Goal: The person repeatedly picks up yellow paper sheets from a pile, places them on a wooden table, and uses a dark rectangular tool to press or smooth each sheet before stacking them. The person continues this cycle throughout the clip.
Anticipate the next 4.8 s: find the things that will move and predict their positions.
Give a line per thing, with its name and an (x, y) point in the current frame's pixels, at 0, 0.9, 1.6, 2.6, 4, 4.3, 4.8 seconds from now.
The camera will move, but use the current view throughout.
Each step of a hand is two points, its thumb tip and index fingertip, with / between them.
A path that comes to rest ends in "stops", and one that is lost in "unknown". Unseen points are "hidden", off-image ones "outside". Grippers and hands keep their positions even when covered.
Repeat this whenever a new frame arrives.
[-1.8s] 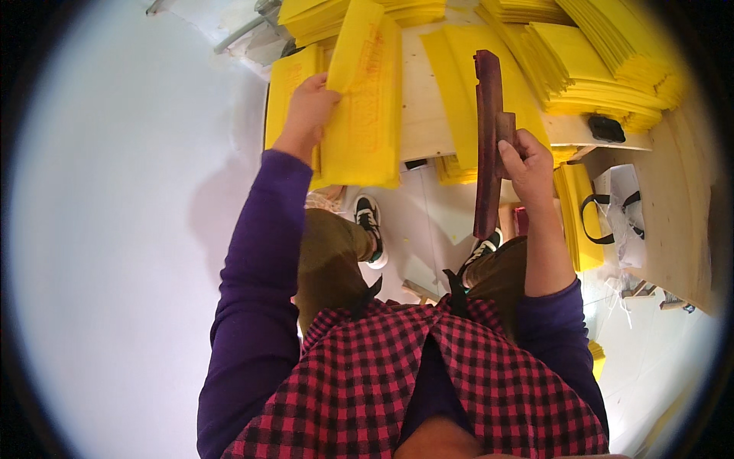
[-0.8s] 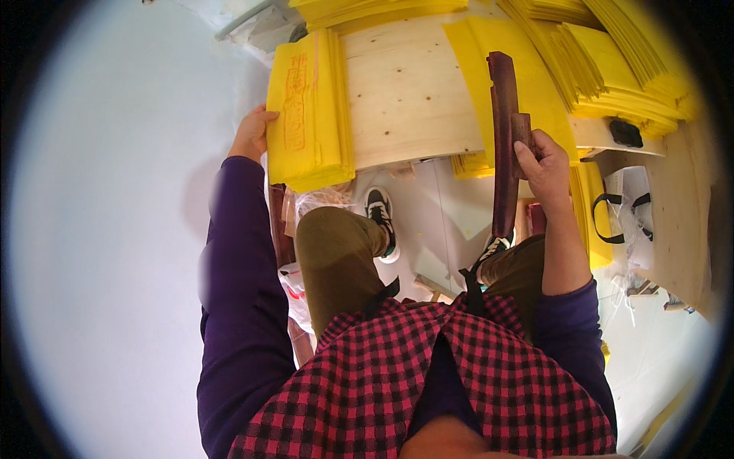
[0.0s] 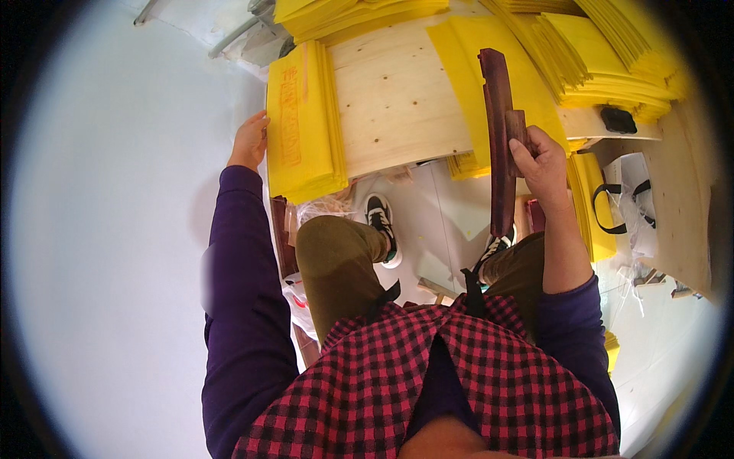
long dark red wooden stamp: (502, 141) (563, 140) (592, 159) (596, 163) (594, 161) (591, 158) (585, 157)
yellow paper sheet: (464, 86) (464, 86) (468, 84) (478, 81) (440, 88) (411, 95) (402, 97)
left hand: (267, 115)/(269, 111) (405, 95)/(409, 89) (477, 140)/(475, 146) (475, 107)/(469, 103) (428, 105)/(426, 100) (391, 114)/(392, 110) (384, 119)/(387, 116)
right hand: (511, 141)/(517, 149) (575, 146)/(572, 152) (604, 162)/(601, 162) (609, 164)/(604, 172) (605, 162)/(602, 167) (603, 161)/(598, 166) (598, 158)/(595, 165)

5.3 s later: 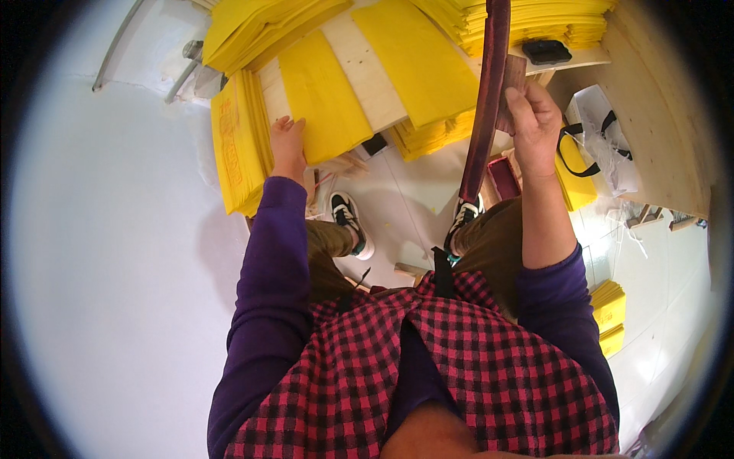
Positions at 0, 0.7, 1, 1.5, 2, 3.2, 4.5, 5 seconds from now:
long dark red wooden stamp: (493, 92) (504, 86) (499, 88) (496, 87) (489, 90) (492, 90) (559, 189) (509, 200)
left hand: (300, 118)/(293, 115) (320, 157)/(296, 151) (333, 146)/(308, 136) (332, 164)/(302, 154) (337, 165)/(319, 149) (319, 136)/(312, 117) (304, 135)/(296, 115) (305, 136)/(296, 118)
right hand: (509, 88)/(507, 96) (524, 82)/(515, 79) (517, 83)/(510, 81) (517, 81)/(508, 78) (508, 83)/(501, 84) (509, 86)/(506, 93) (562, 194)/(569, 194) (515, 204)/(517, 203)

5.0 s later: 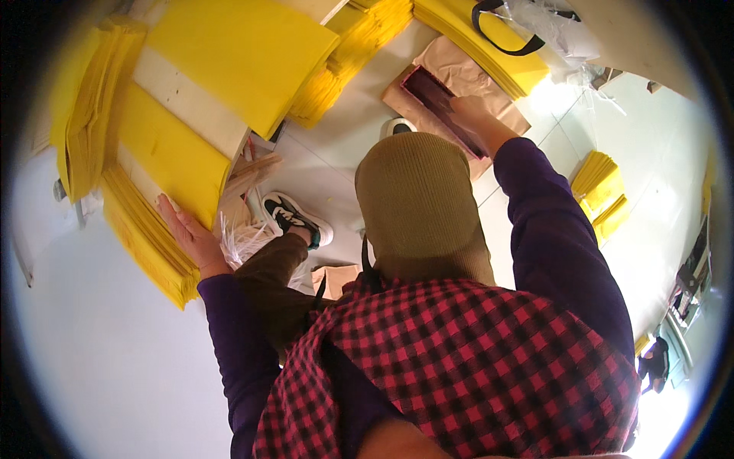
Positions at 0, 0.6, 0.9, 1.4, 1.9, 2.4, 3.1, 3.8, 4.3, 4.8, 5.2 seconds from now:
long dark red wooden stamp: (445, 110) (442, 107) (439, 106) (453, 109) (558, 116) (389, 29) (159, 132) (170, 128) (174, 129) (178, 124) (163, 116)
left hand: (181, 211)/(164, 195) (179, 213)/(163, 198) (179, 212)/(162, 199) (176, 216)/(162, 200) (167, 236)/(155, 213) (222, 231)/(231, 218) (226, 191)/(239, 189) (227, 196)/(241, 199) (229, 196)/(242, 198) (230, 197)/(241, 195) (229, 196)/(236, 191)
right hand: (454, 113)/(457, 109) (451, 115)/(452, 114) (449, 116)/(450, 114) (462, 111)/(468, 107) (571, 118)/(556, 98) unknown

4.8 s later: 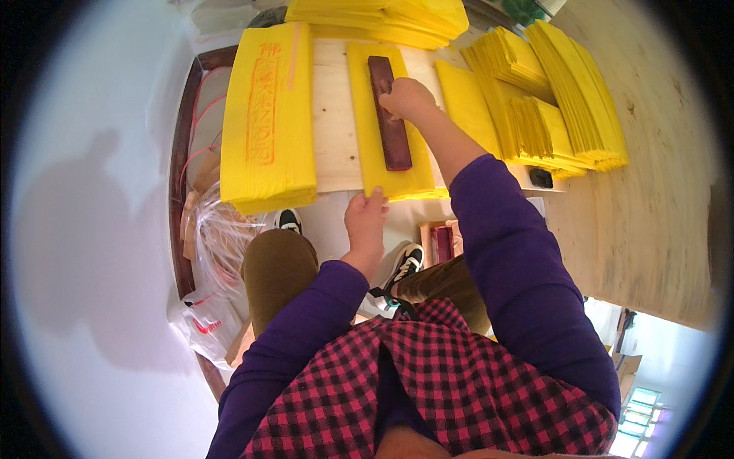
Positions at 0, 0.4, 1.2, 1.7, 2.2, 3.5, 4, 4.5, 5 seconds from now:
long dark red wooden stamp: (390, 112) (406, 101) (510, 254) (451, 274) (433, 256) hidden hidden hidden (444, 242)
yellow paper sheet: (378, 119) (385, 118) (387, 123) (379, 123) (383, 127) (386, 185) (340, 119) (272, 99) (273, 102)
left hand: (377, 190)/(383, 198) (372, 189)/(379, 192) (364, 184)/(367, 185) (336, 180)/(341, 179) (341, 177)/(341, 173) (380, 246)/(384, 218) (296, 236)/(285, 195) (232, 166)/(229, 146) (233, 179)/(223, 159)
right hand: (390, 100)/(396, 100) (406, 89)/(418, 95) (517, 258)/(518, 261) (459, 278)/(461, 279) (442, 260)/(443, 262) (418, 161)/(393, 160) (390, 79)/(372, 65) (290, 56)/(285, 55) (295, 71)/(307, 55)

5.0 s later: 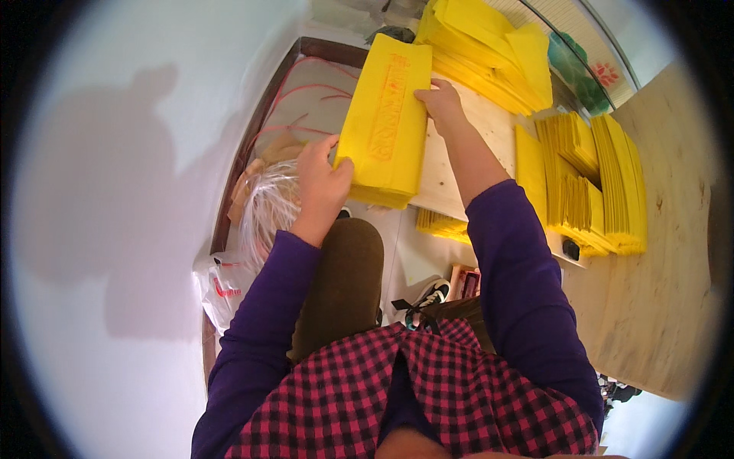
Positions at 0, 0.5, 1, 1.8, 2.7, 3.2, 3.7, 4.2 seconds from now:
yellow paper sheet: (530, 168) (530, 168) (530, 168) (530, 168) (526, 198) (515, 190) (475, 174) (451, 159)
left hand: (343, 159)/(338, 138) (353, 157)/(345, 133) (359, 155)/(340, 131) (482, 238)/(488, 223) (518, 223)/(514, 224) (510, 208)/(508, 204) (458, 194)/(460, 192) (427, 179)/(421, 164)
right hand: (415, 92)/(425, 82) (421, 94)/(435, 80) (440, 107)/(452, 95) (538, 248)/(535, 249) (538, 245)/(534, 242) (542, 248)/(537, 245) (545, 252)/(540, 248) (546, 294)/(544, 289)

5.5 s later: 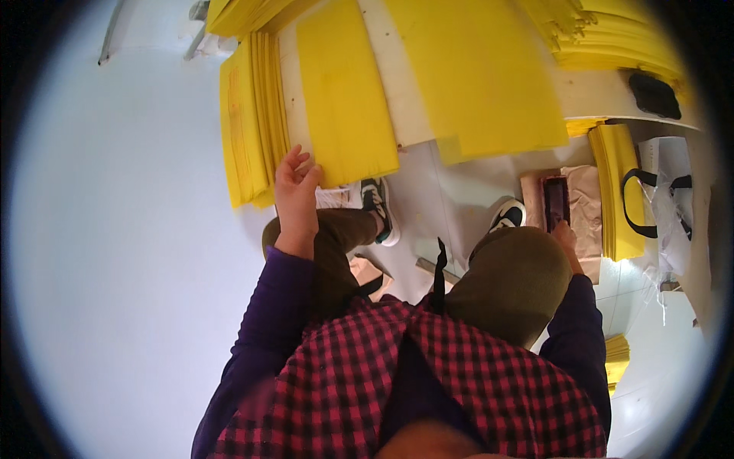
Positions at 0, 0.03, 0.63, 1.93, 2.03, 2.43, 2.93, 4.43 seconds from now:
long dark red wooden stamp: (556, 209) (556, 210) (558, 206) (355, 44) (360, 50) (358, 55) (363, 61) (366, 68)
yellow paper sheet: (346, 92) (346, 92) (346, 92) (356, 81) (355, 80) (352, 79) (355, 81) (353, 88)
left hand: (315, 166)/(300, 148) (315, 169)/(300, 151) (330, 182)/(336, 180) (362, 161)/(376, 164) (368, 162)/(381, 165) stops
right hand: (556, 227)/(561, 228) (555, 228)/(561, 228) (564, 228)/(568, 228) (332, 22)/(388, 7) (328, 34)/(371, 21) (335, 45)/(369, 31) (338, 54)/(366, 37) (343, 63)/(367, 52)

